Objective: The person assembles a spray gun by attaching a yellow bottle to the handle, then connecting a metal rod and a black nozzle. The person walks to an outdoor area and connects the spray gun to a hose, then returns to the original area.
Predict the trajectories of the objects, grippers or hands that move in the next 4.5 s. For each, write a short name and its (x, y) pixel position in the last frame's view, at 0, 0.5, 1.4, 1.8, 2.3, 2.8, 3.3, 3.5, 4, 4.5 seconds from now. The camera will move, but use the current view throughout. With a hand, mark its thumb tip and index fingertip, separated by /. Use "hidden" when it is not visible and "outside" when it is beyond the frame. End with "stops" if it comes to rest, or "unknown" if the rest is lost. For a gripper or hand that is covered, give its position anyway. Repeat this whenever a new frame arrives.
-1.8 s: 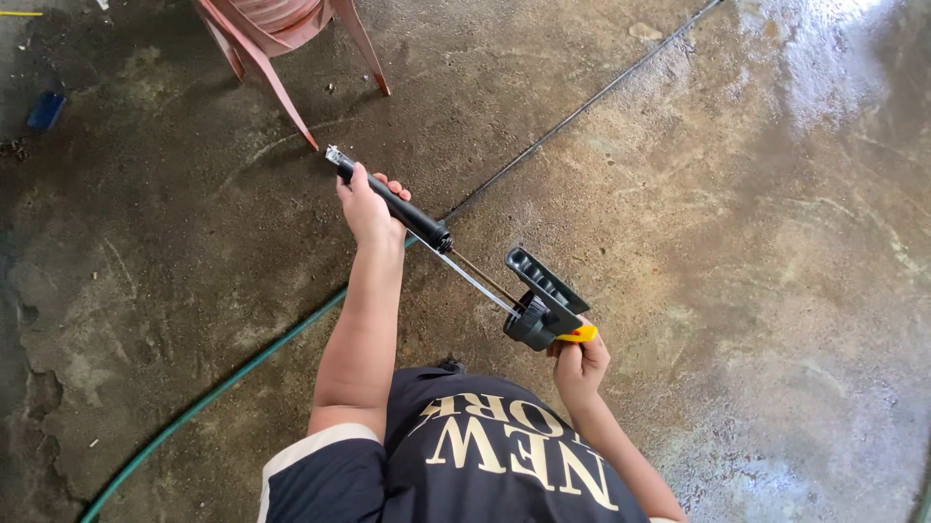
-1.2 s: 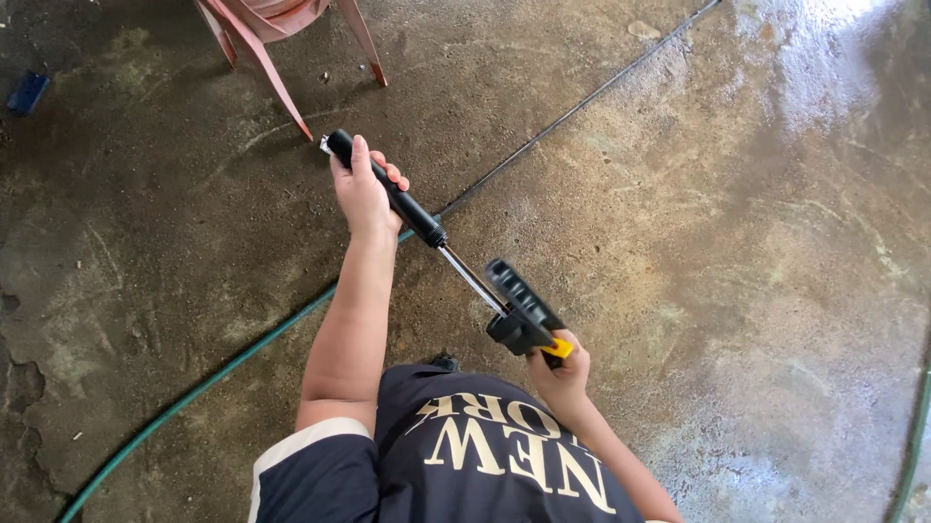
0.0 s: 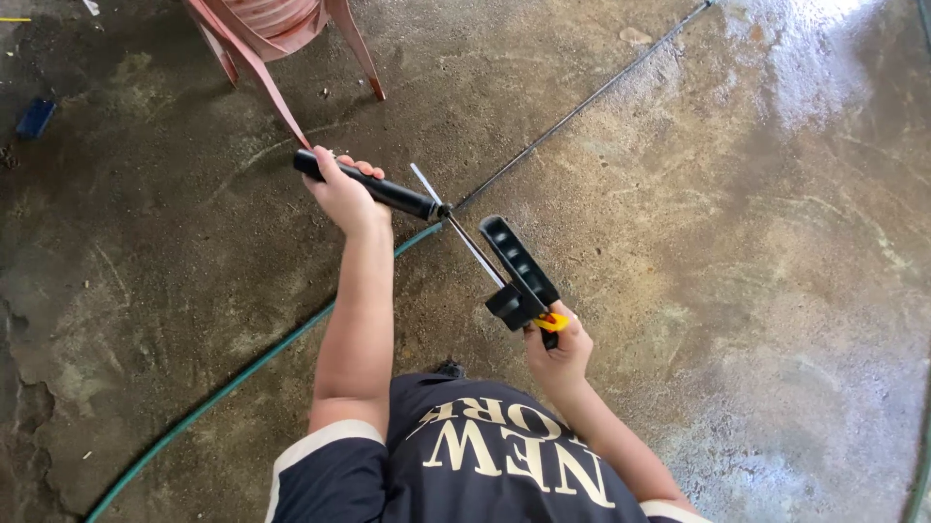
black sprayer head with yellow trigger, rod and tube: (524, 298) (525, 302) (490, 296) (486, 298) (523, 320) (514, 328) (512, 330) (523, 325) (494, 298) (511, 327)
black pump cylinder: (371, 185) (386, 183) (405, 208) (403, 207) (366, 186) (408, 211) (407, 216) (409, 221) (462, 253) (406, 212)
left hand: (319, 152)/(326, 155) (347, 135)/(344, 126) (376, 167)/(382, 171) (377, 166)/(383, 175) (329, 148)/(342, 161) (381, 169)/(388, 178) (383, 177)/(390, 185) (384, 184)/(394, 195) (440, 209)/(446, 214) (379, 180)/(389, 188)
right hand: (531, 321)/(545, 298) (534, 323)/(538, 296) (505, 317)/(513, 285) (499, 324)/(507, 285) (538, 353)/(545, 330) (529, 350)/(542, 322) (527, 350)/(536, 323) (529, 346)/(538, 322) (500, 321)/(514, 294) (520, 353)/(531, 319)

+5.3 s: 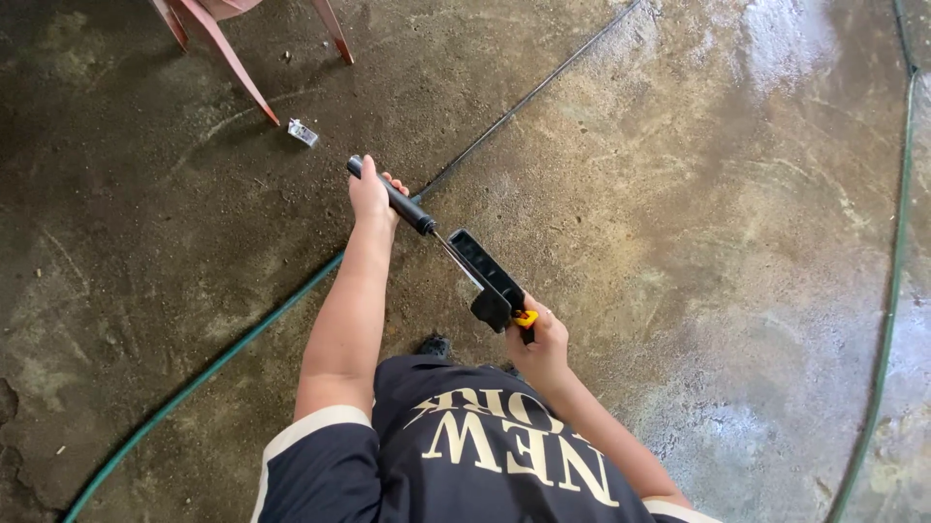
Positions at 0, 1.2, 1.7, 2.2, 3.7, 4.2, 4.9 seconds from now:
black sprayer head with yellow trigger, rod and tube: (499, 302) (534, 319) (534, 315) (524, 324) (494, 287) (542, 326) (707, 495)
black pump cylinder: (393, 196) (396, 189) (409, 201) (406, 194) (419, 204) (466, 200) (729, 371)
left hand: (364, 158)/(370, 167) (390, 131)/(393, 145) (417, 157)/(417, 163) (394, 149)/(395, 164) (412, 163)/(406, 174) (467, 162)/(461, 171) (757, 395)/(771, 379)
right hand: (514, 322)/(517, 291) (546, 337)/(560, 316) (547, 335)/(555, 315) (537, 341)/(553, 321) (504, 309)/(513, 284) (549, 351)/(569, 330) (703, 518)/(722, 510)

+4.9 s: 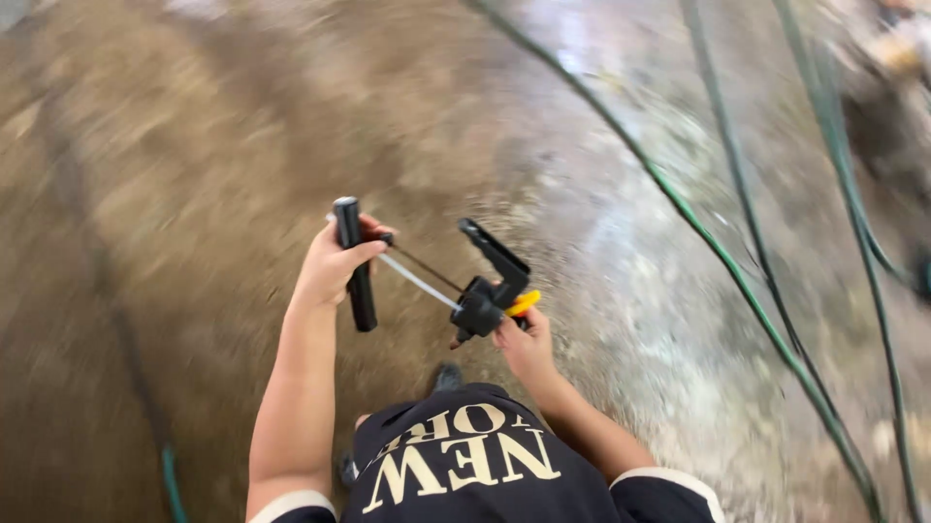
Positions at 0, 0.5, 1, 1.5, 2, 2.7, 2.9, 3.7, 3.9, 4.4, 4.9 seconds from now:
black sprayer head with yellow trigger, rod and tube: (487, 302) (621, 184) (758, 83) outside outside outside outside outside outside outside outside
black pump cylinder: (355, 264) (566, 115) (720, 20) outside outside outside outside outside outside outside outside
left hand: (384, 248)/(377, 227) (586, 93)/(581, 80) (743, 8)/(741, 1) outside outside outside outside outside outside outside outside
right hand: (503, 315)/(503, 294) (626, 203)/(636, 186) (756, 100)/(773, 88) outside outside outside outside outside outside outside outside

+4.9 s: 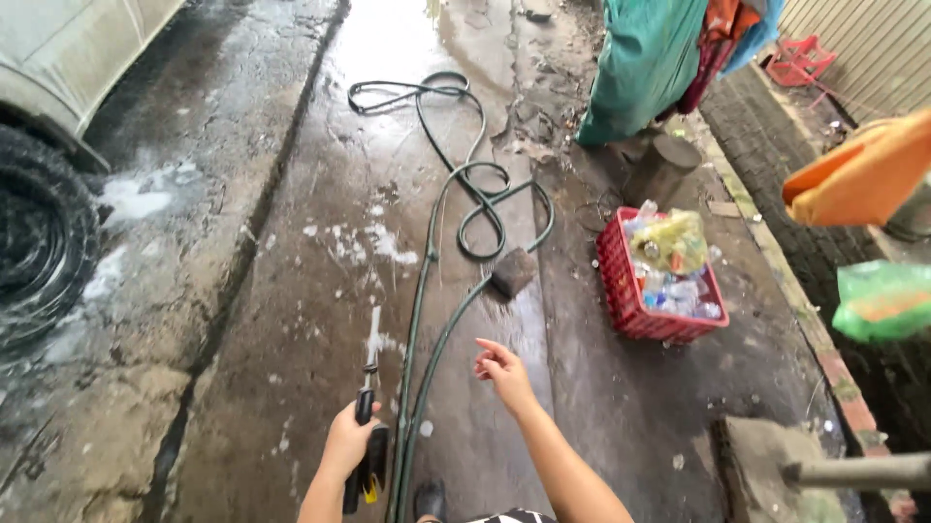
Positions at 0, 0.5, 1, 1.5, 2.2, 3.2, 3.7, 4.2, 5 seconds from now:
black sprayer head with yellow trigger, rod and tube: (374, 458) (387, 251) (340, 133) (374, 29) outside outside outside outside outside
black pump cylinder: (358, 445) (375, 242) (328, 123) (368, 20) outside outside outside outside outside
left hand: (374, 415)/(373, 404) (391, 225)/(391, 216) (340, 111)/(339, 108) (379, 15)/(383, 14) outside outside outside outside outside
right hand: (483, 361)/(478, 342) (474, 185)/(472, 172) (448, 57)/(450, 48) (497, 15)/(504, 10) outside outside outside outside outside

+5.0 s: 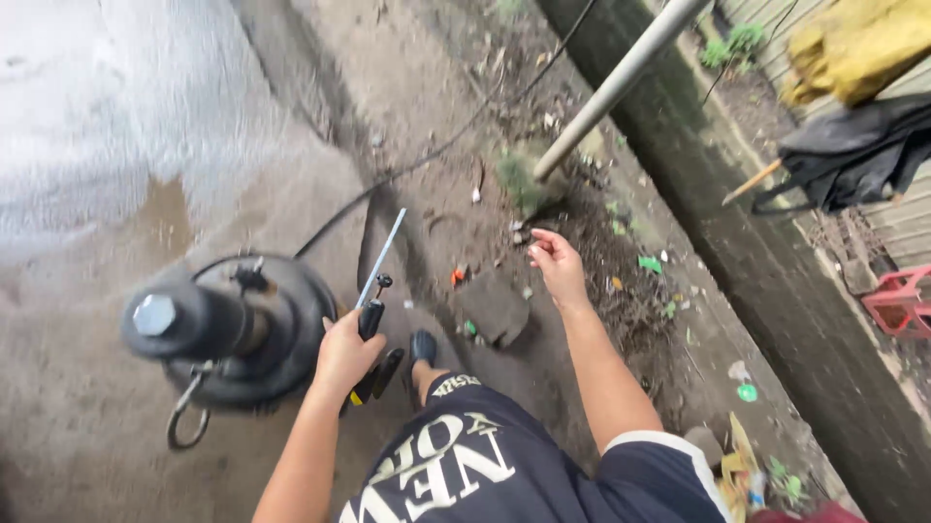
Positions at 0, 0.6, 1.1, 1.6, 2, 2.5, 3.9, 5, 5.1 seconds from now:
black sprayer head with yellow trigger, rod and tube: (375, 375) (419, 91) outside outside outside outside outside outside outside
black pump cylinder: (361, 341) (416, 63) outside outside outside outside outside outside outside
left hand: (379, 336)/(369, 316) (436, 57)/(428, 48) outside outside outside outside outside outside outside
right hand: (533, 248)/(533, 231) (590, 57)/(600, 45) outside outside outside outside outside outside outside

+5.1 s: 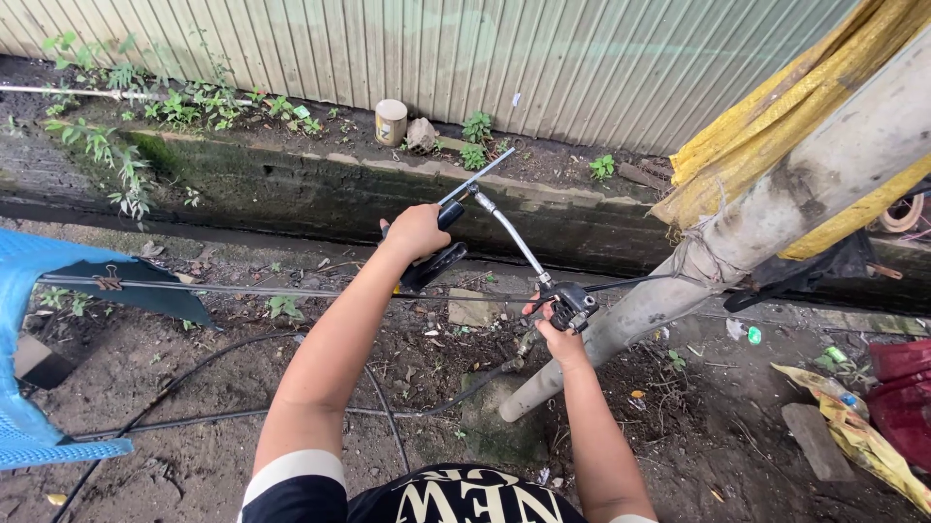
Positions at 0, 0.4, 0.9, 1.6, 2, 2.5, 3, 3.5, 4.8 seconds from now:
black sprayer head with yellow trigger, rod and tube: (422, 264) (421, 265) (392, 217) (430, 211) (437, 222) (478, 280) (597, 364) (737, 466) (676, 467)
black pump cylinder: (431, 230) (428, 237) (408, 210) (445, 271) (449, 276) (496, 333) (594, 422) (719, 498) (645, 445)
left hand: (441, 238)/(437, 222) (444, 241)/(443, 230) (423, 219)/(429, 183) (470, 281)/(504, 242) (481, 283)/(515, 248) (506, 355)/(551, 313) (598, 442)/(654, 419) (708, 518)/(765, 501) (675, 420)/(684, 405)
right hand: (538, 322)/(541, 308) (537, 321)/(534, 297) (536, 370)/(532, 340) (532, 340)/(535, 276) (551, 342)/(547, 278) (597, 380)/(572, 362) outside/(692, 458) outside/(816, 520) (666, 504)/(728, 477)

